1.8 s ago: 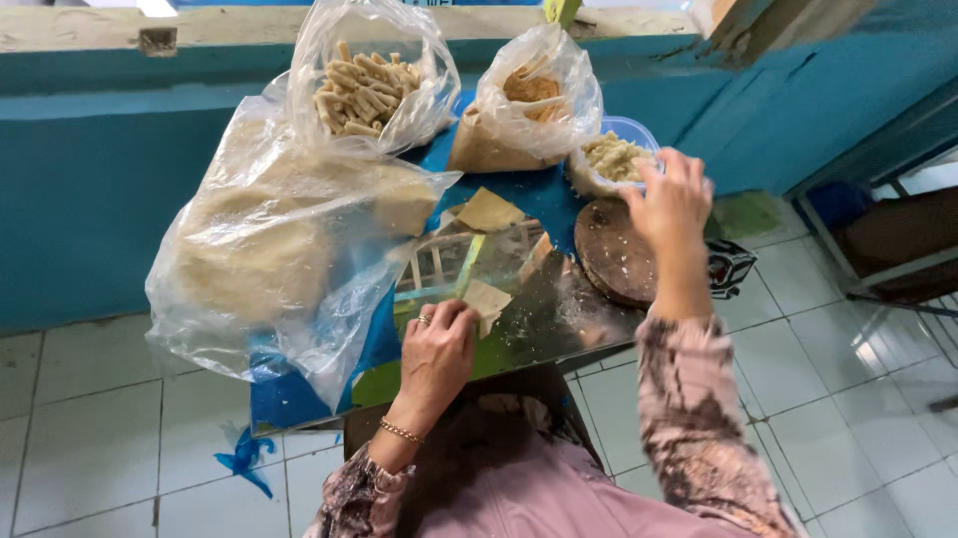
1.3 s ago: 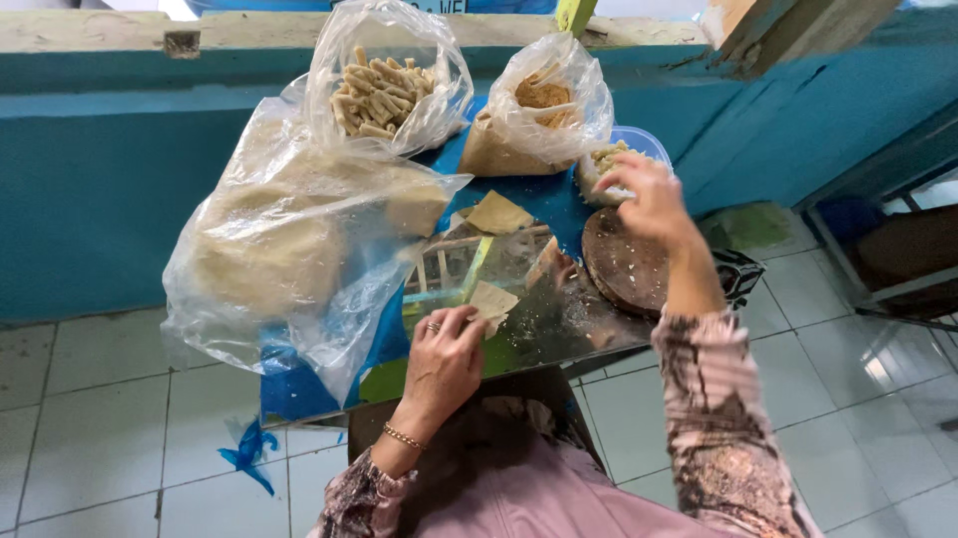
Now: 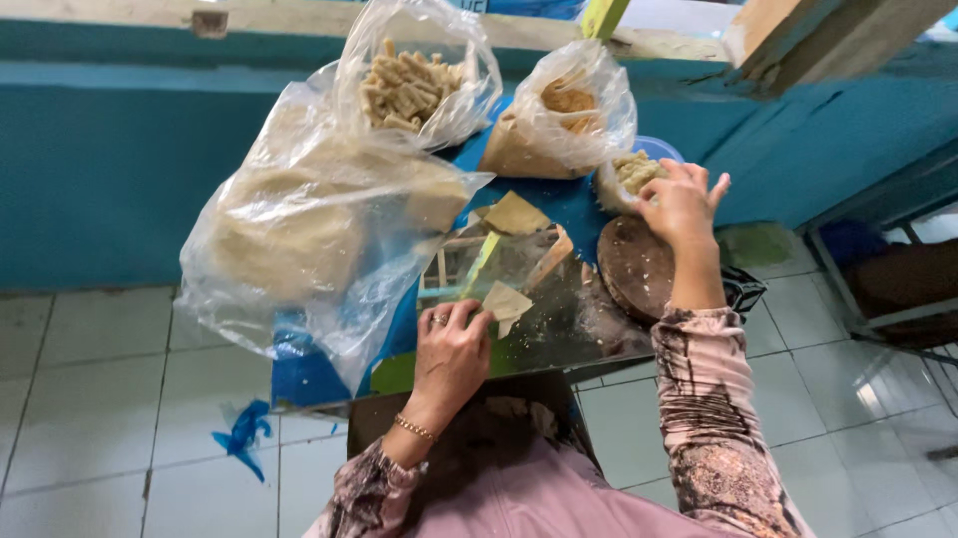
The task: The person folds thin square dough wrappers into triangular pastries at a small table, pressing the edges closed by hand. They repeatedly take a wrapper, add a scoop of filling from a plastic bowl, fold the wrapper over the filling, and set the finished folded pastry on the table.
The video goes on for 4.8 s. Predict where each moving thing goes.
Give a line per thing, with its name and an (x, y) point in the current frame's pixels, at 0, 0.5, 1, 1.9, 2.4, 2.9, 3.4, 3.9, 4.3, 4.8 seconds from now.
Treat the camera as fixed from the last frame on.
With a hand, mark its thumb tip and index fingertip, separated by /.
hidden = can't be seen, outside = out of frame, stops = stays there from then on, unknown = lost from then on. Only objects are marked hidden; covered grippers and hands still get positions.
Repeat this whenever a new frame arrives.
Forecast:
small white plastic spoon: hidden hidden hidden (558, 114) (569, 125) (582, 138) (513, 295) (526, 285) (598, 100) (566, 112)
left hand: (484, 333)/(488, 317) (483, 334)/(487, 317) (486, 325)/(487, 317) (485, 346)/(489, 330) (492, 349)/(495, 337) (480, 317)/(481, 307) (486, 318)/(499, 299) (476, 324)/(488, 305) (481, 330)/(491, 307) (476, 326)/(478, 316)
right hand: (637, 202)/(647, 197) (525, 300)/(490, 279) (602, 114)/(604, 102) (572, 110)/(573, 107) (555, 122)/(548, 119) (605, 147)/(593, 140) (536, 297)/(525, 288) (555, 285)/(542, 277) (613, 105)/(611, 96) (506, 346)/(506, 338)

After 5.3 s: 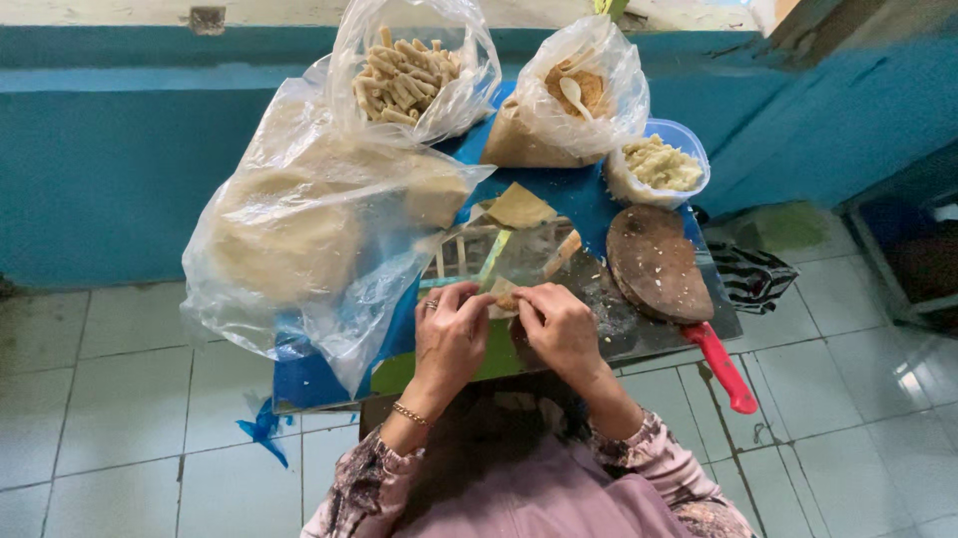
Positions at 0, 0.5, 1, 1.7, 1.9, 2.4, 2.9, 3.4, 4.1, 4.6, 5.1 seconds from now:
left hand: (487, 314)/(490, 299) (494, 324)/(503, 302) (496, 322)/(502, 307) (482, 314)/(472, 310) (483, 315)/(473, 314) (486, 314)/(475, 313) (481, 312)/(473, 310) (496, 318)/(491, 306) (495, 318)/(488, 316) (500, 328)/(496, 323) (500, 311)/(495, 309)
right hand: (523, 302)/(518, 292) (521, 310)/(511, 298) (527, 303)/(522, 292) (527, 302)/(533, 296) (522, 305)/(525, 296) (516, 316)/(511, 300) (512, 317)/(507, 300) (510, 320)/(507, 298) (506, 321)/(510, 309) (507, 315)/(511, 308) (515, 313)/(514, 305)

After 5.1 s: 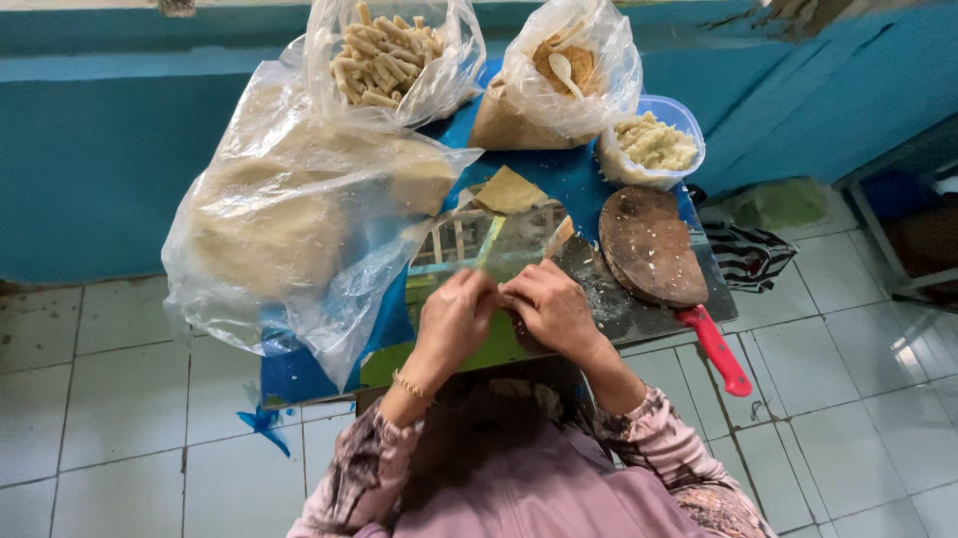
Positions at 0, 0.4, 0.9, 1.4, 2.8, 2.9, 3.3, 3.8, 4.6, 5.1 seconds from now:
thin pale dough wrapper: hidden hidden hidden hidden (533, 168) (553, 163) (492, 287) (504, 307) stops
left hand: (493, 298)/(487, 296) (489, 294)/(489, 286) (476, 303)/(480, 295) (473, 313)/(482, 300) (502, 180)/(491, 164) (503, 180)/(490, 169) (473, 221)/(484, 210) (476, 324)/(472, 319) (472, 331)/(473, 318) (487, 340)/(488, 332)
right hand: (507, 299)/(507, 291) (505, 306)/(503, 290) (511, 216)/(496, 204) (489, 127)/(486, 116) (559, 134)/(556, 134) (575, 136)/(572, 137) (518, 299)/(511, 292) (519, 347)/(502, 320) (666, 170)/(653, 155) (514, 314)/(507, 268)

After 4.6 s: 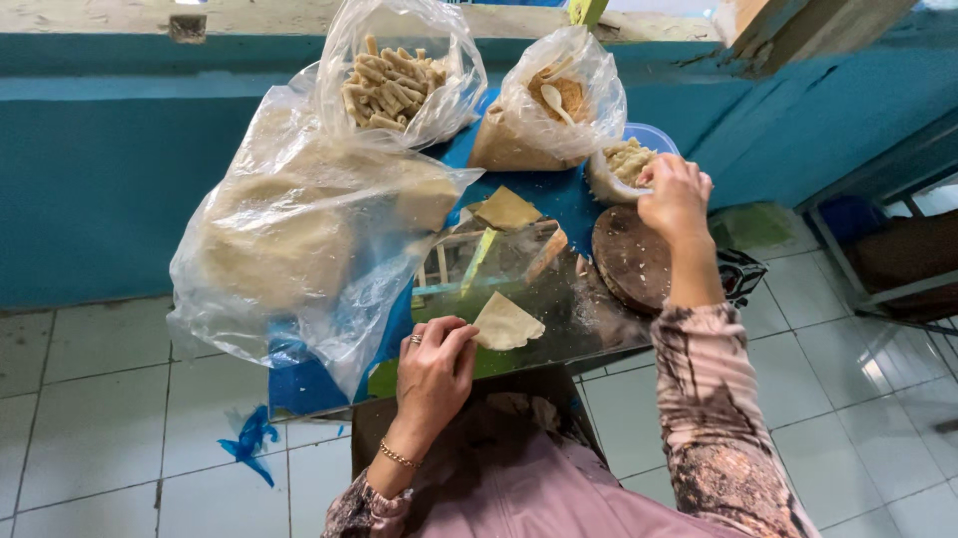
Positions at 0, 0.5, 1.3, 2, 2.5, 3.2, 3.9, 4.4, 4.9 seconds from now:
small white plastic spoon: (555, 100) (555, 100) (555, 100) (548, 90) (571, 87) (576, 99) (517, 307) (516, 311) (588, 107)
left hand: (472, 344)/(473, 331) (487, 353)/(488, 344) (489, 348)/(490, 341) (492, 359)/(491, 348) (490, 359)/(491, 348) (487, 354)/(487, 344) (493, 340)/(502, 312) (493, 349)/(500, 327) (478, 340)/(462, 331)
right hand: (647, 192)/(634, 179) (510, 328)/(503, 283) (596, 171)/(631, 145) (564, 96)/(572, 87) (583, 82)/(578, 89) (593, 92)/(594, 95) (541, 306)/(537, 299) (542, 311)/(535, 303) (606, 103)/(608, 114)

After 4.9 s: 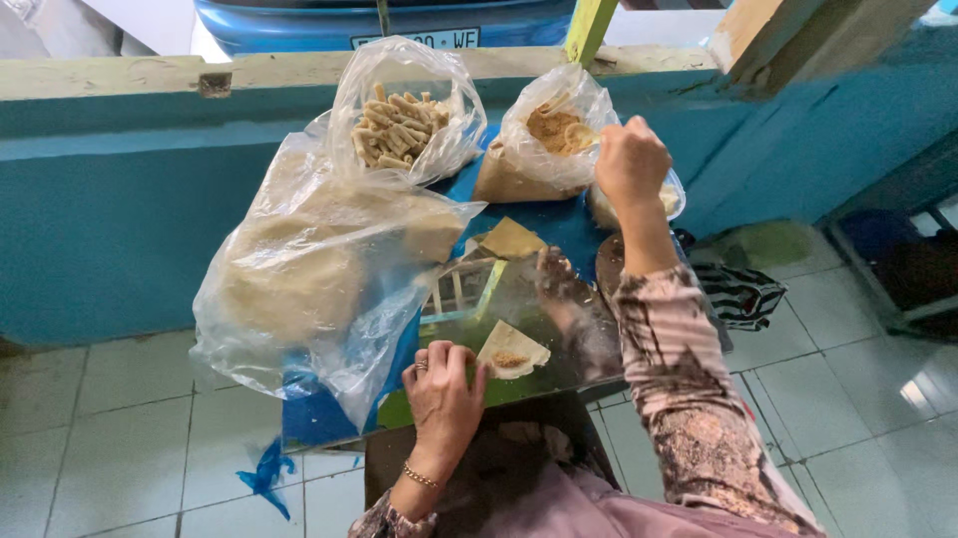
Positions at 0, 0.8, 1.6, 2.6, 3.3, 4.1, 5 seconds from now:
left hand: (487, 368)/(471, 360) (491, 360)/(481, 346) (499, 359)/(496, 357) (497, 357)/(491, 354) (477, 319)/(474, 315) (484, 338)/(484, 338) (498, 267)/(505, 248)
right hand: (605, 134)/(608, 144) (533, 351)/(542, 345) (509, 361)/(510, 351) (513, 373)/(510, 360) (499, 387)/(505, 335) (516, 250)/(517, 239) (552, 175)/(554, 171)

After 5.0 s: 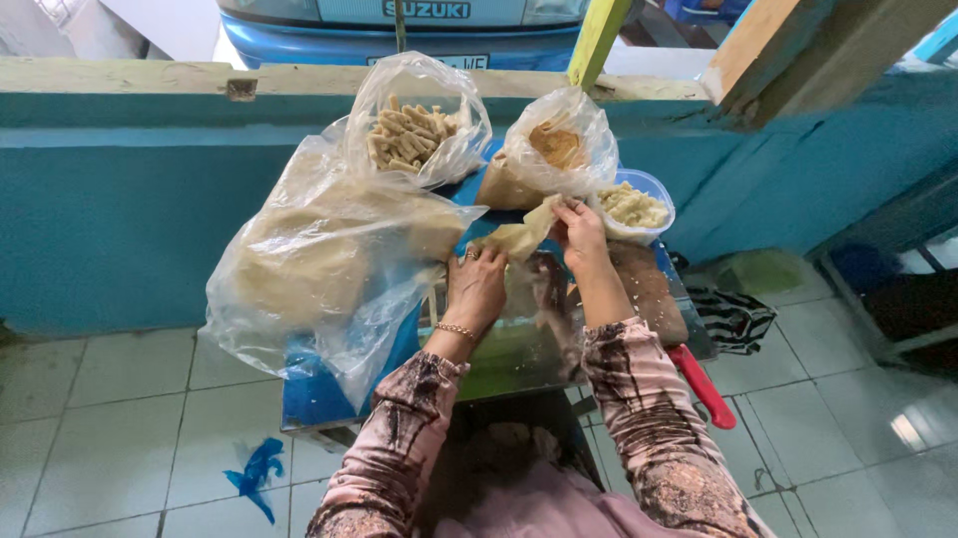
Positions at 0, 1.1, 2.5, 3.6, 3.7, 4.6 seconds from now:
thin pale dough wrapper: (528, 230) (508, 347) (495, 345) stops
thin pale dough wrapper: hidden (508, 246) (508, 246) (503, 246) (511, 248) (514, 270)
left hand: (497, 275)/(504, 258) (502, 341)/(503, 338) (487, 357)/(481, 344) (482, 342)/(478, 329) (479, 335)/(472, 320) (468, 268)/(468, 272)
right hand: (552, 190)/(554, 187) (521, 346)/(519, 340) (528, 343)/(511, 344) (516, 248)/(517, 243) (518, 241)/(519, 235) (549, 252)/(547, 252)

